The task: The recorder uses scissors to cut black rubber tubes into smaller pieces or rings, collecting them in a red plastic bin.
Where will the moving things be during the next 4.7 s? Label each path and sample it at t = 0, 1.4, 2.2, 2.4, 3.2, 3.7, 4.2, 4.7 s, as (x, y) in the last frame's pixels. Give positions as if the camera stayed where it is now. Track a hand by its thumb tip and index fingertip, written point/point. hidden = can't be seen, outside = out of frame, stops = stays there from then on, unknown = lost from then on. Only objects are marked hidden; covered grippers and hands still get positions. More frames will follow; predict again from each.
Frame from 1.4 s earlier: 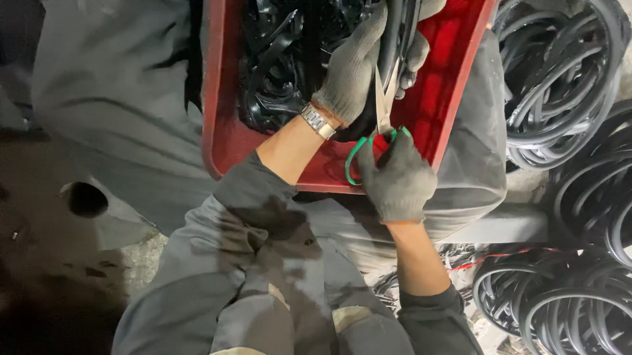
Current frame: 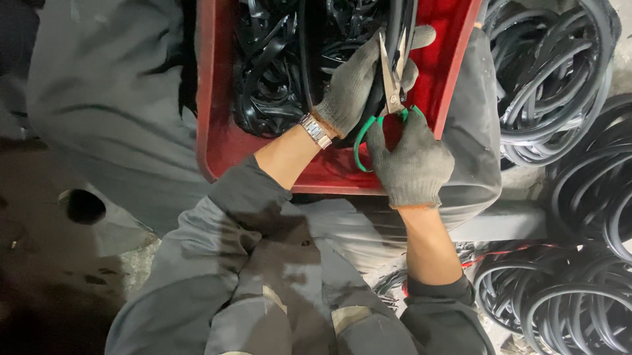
green-handled scissors: (393, 104) (392, 110) (393, 123) (390, 119) (389, 121) (403, 122) (384, 135) (414, 146)
black rubber ring: (392, 41) (395, 36) (399, 43) (397, 44) (396, 45) (386, 52) (383, 57) (381, 55)
left hand: (379, 51)/(398, 57) (381, 36)/(414, 60) (386, 36)/(433, 54) (382, 39)/(413, 59) (385, 39)/(426, 52) (376, 37)/(415, 49) (365, 35)/(416, 48) (362, 26)/(414, 40)
right hand: (372, 124)/(403, 116) (376, 127)/(403, 121) (376, 141)/(401, 139) (373, 136)/(398, 131) (370, 138)/(398, 133) (389, 140)/(402, 134) (382, 155)/(374, 149) (411, 157)/(394, 154)

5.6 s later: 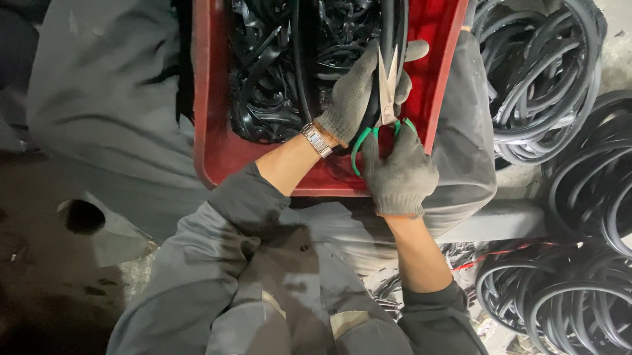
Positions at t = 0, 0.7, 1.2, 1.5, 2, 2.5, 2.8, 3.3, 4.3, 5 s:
green-handled scissors: (387, 114) (383, 142) (373, 158) (371, 134) (371, 123) (372, 121) (375, 127) (379, 112) (380, 111) (384, 101)
black rubber ring: (389, 41) (372, 53) (386, 55) (380, 47) (377, 52) (371, 51) (373, 47) (384, 44) (383, 40) (388, 34)
left hand: (377, 41)/(423, 50) (344, 28)/(408, 54) (366, 2)/(420, 23) (367, 3)/(401, 42) (364, 9)/(394, 49) (359, 11)/(408, 0) (355, 11)/(392, 41) (367, 20)/(422, 21) (372, 11)/(420, 29) (374, 25)/(412, 46)
right hand: (370, 134)/(402, 121) (376, 164)/(387, 158) (352, 173)/(381, 166) (351, 148)/(380, 140) (351, 140)/(378, 137) (356, 138)/(378, 133) (359, 145)/(384, 131) (357, 131)/(389, 125) (358, 131)/(393, 119) (363, 119)/(393, 118)

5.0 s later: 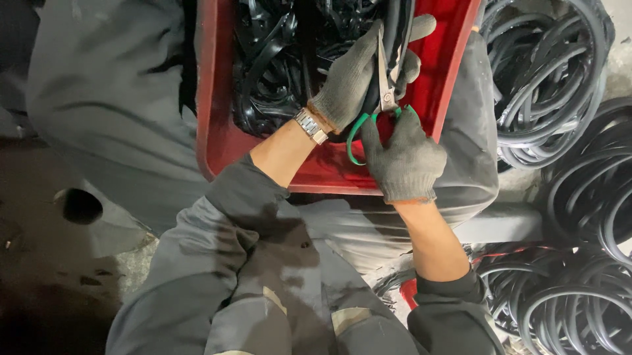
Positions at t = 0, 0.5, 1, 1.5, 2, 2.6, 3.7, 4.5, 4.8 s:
green-handled scissors: (387, 102) (399, 91) (384, 125) (386, 110) (395, 94) (383, 127) (380, 123) (383, 113) (394, 104)
black rubber ring: (392, 35) (388, 41) (373, 43) (384, 38) (385, 43) (371, 49) (365, 52) (381, 44) (384, 46)
left hand: (378, 26)/(415, 47) (377, 29)/(421, 30) (351, 9)/(407, 3) (367, 25)/(416, 13) (375, 29)/(416, 30) outside/(397, 27) (350, 1)/(382, 31) (365, 32)/(415, 26) (372, 33)/(419, 28)
right hand: (367, 119)/(396, 118) (382, 113)/(406, 111) (373, 148)/(396, 130) (366, 131)/(396, 122) (378, 117)/(402, 114) (371, 150)/(397, 131) (368, 141)/(387, 127) (365, 134)/(394, 130) (380, 122)/(399, 116)

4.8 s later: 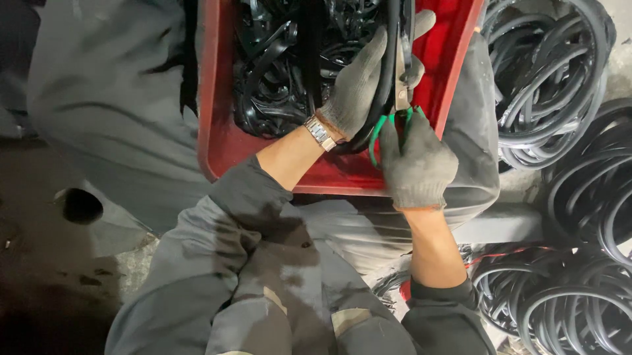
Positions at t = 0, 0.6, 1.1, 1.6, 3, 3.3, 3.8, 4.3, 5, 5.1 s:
green-handled scissors: (401, 103) (388, 119) (400, 95) (409, 81) (382, 120) (383, 116) (385, 113) (385, 111) (391, 111) (391, 111)
left hand: (381, 30)/(428, 26) (375, 27)/(423, 18) (382, 33)/(410, 54) (389, 26)/(424, 33) (384, 34)/(432, 34) (379, 33)/(429, 31) (380, 39)/(424, 35) (381, 34)/(425, 35) (380, 31)/(422, 31) (382, 28)/(421, 29)
right hand: (386, 121)/(405, 115) (371, 138)/(396, 133) (377, 118)/(407, 113) (395, 101)/(417, 109) (360, 137)/(389, 132) (359, 133)/(390, 125) (362, 132)/(389, 127) (363, 128)/(390, 127) (374, 131)/(394, 128) (373, 129)/(396, 122)

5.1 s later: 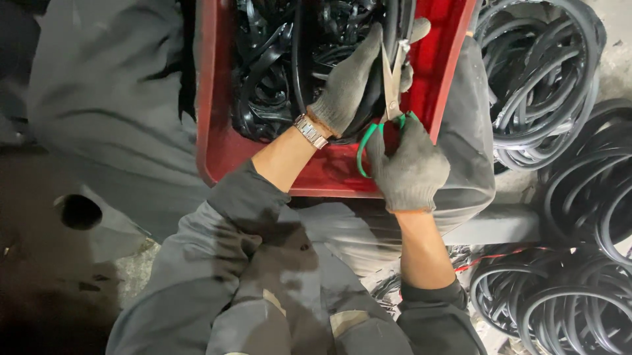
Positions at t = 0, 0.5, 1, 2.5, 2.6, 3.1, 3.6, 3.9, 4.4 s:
green-handled scissors: (392, 109) (399, 97) (410, 89) (383, 138) (384, 135) (388, 122) (399, 111) (401, 107) (406, 102)
black rubber ring: (392, 37) (400, 35) (397, 45) (349, 53) (361, 37) (413, 7) (424, 21) (422, 25) (416, 27)
left hand: (381, 27)/(421, 28) (384, 44)/(405, 76) (383, 46)/(419, 44) (335, 51)/(361, 45) (351, 38)/(377, 34) outside outside/(460, 0) (410, 10)/(450, 6) (407, 12)/(440, 8)
right hand: (374, 127)/(397, 120) (377, 119)/(408, 111) (393, 107)/(418, 107) (372, 168)/(392, 161) (373, 159)/(392, 163) (372, 141)/(393, 137) (377, 128)/(403, 129) (378, 123)/(405, 125) (387, 121)/(407, 121)

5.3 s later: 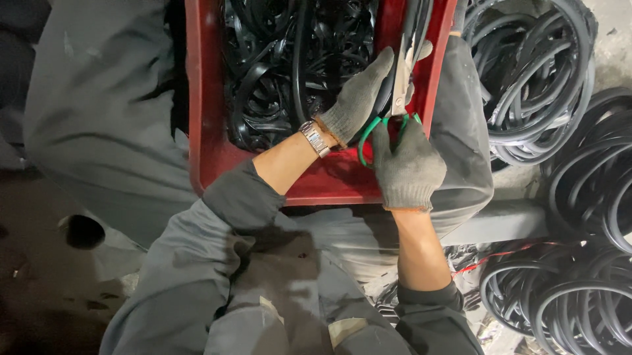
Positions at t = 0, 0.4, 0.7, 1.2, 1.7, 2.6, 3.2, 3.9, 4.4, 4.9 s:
green-handled scissors: (398, 106) (398, 119) (394, 117) (416, 97) (386, 132) (385, 131) (387, 130) (381, 150) (383, 137) (385, 129)
black rubber ring: (411, 35) (406, 41) (411, 38) (412, 44) (392, 51) (394, 55) (389, 59) stops
left hand: (392, 51)/(426, 50) (387, 53)/(426, 57) (387, 63)/(424, 66) (386, 73)/(412, 77) (370, 37)/(425, 47) (361, 47)/(419, 41) (356, 47)/(415, 37) (357, 39)/(415, 35) (356, 46)/(411, 39) (359, 60)/(413, 55)
right hand: (377, 125)/(400, 125) (381, 134)/(399, 131) (374, 134)/(397, 134) (398, 116)/(416, 123) (378, 150)/(388, 147) (368, 146)/(394, 149) (368, 147)/(392, 148) (365, 165)/(384, 162) (367, 152)/(384, 155) (368, 144)/(391, 145)

